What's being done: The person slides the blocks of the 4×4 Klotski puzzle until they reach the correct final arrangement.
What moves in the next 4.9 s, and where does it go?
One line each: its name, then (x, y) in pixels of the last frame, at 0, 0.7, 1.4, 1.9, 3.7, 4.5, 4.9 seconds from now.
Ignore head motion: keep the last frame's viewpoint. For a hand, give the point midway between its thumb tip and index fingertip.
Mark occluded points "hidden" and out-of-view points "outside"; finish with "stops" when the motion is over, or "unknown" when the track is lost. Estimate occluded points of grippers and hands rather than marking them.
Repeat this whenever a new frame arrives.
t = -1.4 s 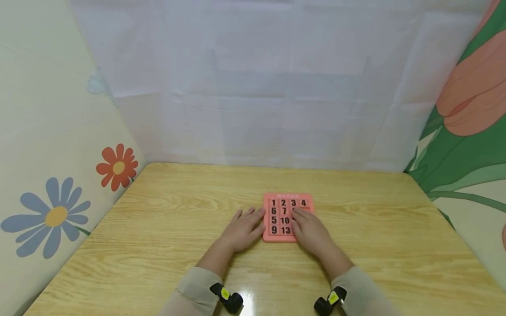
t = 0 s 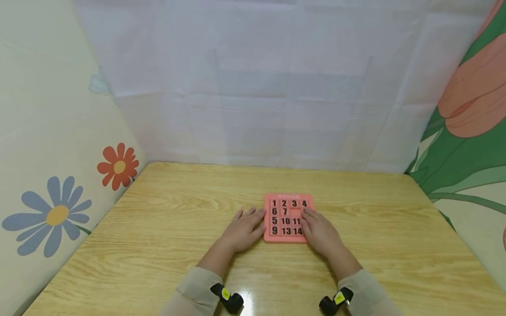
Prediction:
pink number 6 tile: (274, 212) (274, 212) (274, 212) (274, 212) (284, 211) stops
right hand: (285, 215) (263, 218) (270, 218) (274, 217) (266, 216) (256, 227) (255, 226)

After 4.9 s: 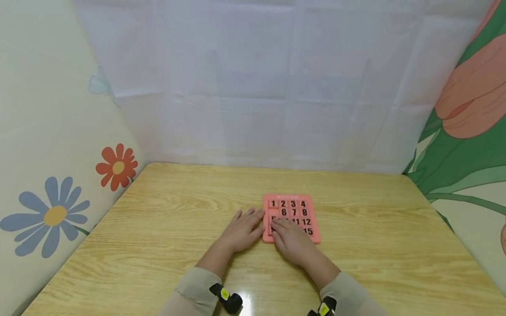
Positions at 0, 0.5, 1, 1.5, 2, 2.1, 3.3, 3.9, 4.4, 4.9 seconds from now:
right hand: (254, 226) (254, 222) (254, 219) (253, 218) (257, 221) (258, 222) (258, 236) (257, 230) stops

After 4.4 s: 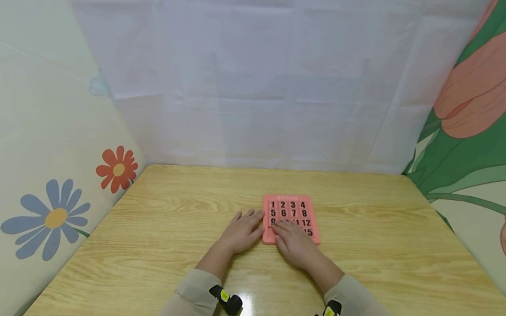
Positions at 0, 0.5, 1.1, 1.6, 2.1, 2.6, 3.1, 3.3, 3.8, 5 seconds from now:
pink number 13 tile: hidden hidden (285, 232) (283, 232) (274, 232) stops
pink number 14 tile: hidden hidden hidden hidden hidden hidden (296, 233) (295, 232) (285, 232) (285, 232)
right hand: (256, 230) (259, 230) (271, 235) (268, 237) (259, 237) (266, 235) (282, 235) (282, 235) (272, 235) (292, 234)

